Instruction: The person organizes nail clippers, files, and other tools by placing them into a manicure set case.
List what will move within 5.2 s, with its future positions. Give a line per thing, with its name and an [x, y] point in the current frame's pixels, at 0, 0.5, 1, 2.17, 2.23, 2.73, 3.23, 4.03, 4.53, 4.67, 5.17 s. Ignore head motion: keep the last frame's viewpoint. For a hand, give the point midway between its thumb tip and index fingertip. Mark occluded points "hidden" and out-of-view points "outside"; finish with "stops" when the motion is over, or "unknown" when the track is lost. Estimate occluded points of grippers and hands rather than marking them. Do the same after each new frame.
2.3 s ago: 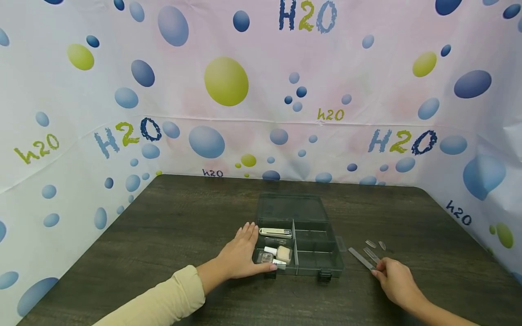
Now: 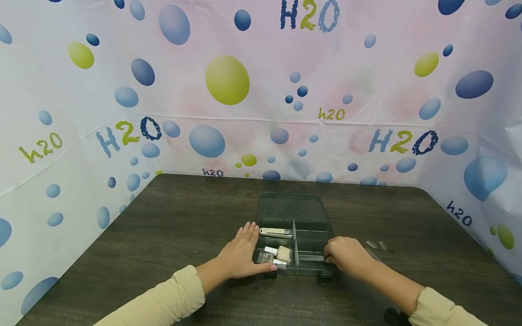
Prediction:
translucent glass nail file: [373, 254] [373, 254] [373, 254] [373, 254] [373, 254] [378, 262] [375, 256] [371, 249] [352, 233] [343, 235] [316, 259]
right hand: [326, 265] [328, 262] [341, 243] [389, 270] [388, 272] [389, 275] unknown

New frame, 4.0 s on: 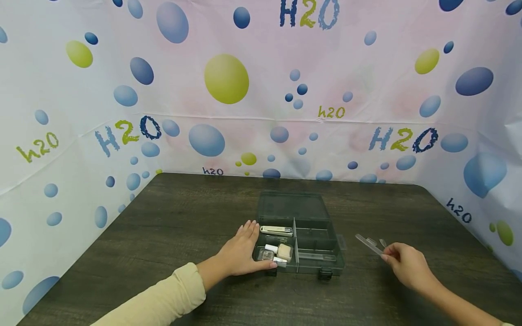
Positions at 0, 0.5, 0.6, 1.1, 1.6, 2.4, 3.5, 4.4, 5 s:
translucent glass nail file: [371, 246] [352, 231] [343, 233] [316, 257] [315, 257] [313, 259] [318, 256] stops
right hand: [384, 257] [366, 241] [356, 243] [331, 260] [324, 266] [323, 266] [373, 235] [374, 245] [372, 243]

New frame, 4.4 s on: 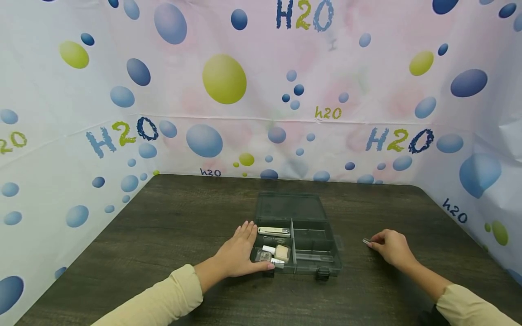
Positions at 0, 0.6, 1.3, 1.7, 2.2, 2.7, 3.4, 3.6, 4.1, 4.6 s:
clear artificial nail tip: [367, 242] [364, 240] [346, 226] [331, 221] [312, 226] [303, 235] stops
right hand: [371, 246] [368, 244] [348, 231] [334, 226] [314, 230] [304, 237] [306, 231] [310, 224] [327, 221] [351, 228]

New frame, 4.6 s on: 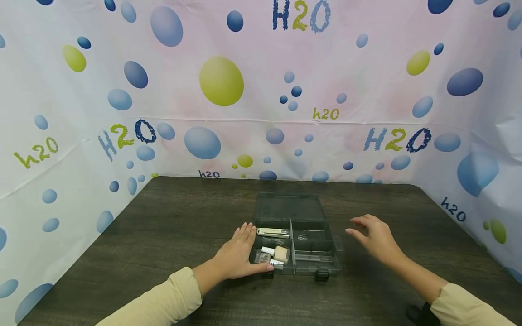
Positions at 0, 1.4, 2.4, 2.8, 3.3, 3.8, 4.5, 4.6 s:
clear artificial nail tip: [375, 244] [375, 244] [373, 244] [373, 243] [371, 238] [357, 236] [329, 230] [325, 229]
right hand: [349, 228] [378, 248] [376, 251] [376, 251] [374, 246] [360, 242] [332, 236] [328, 235]

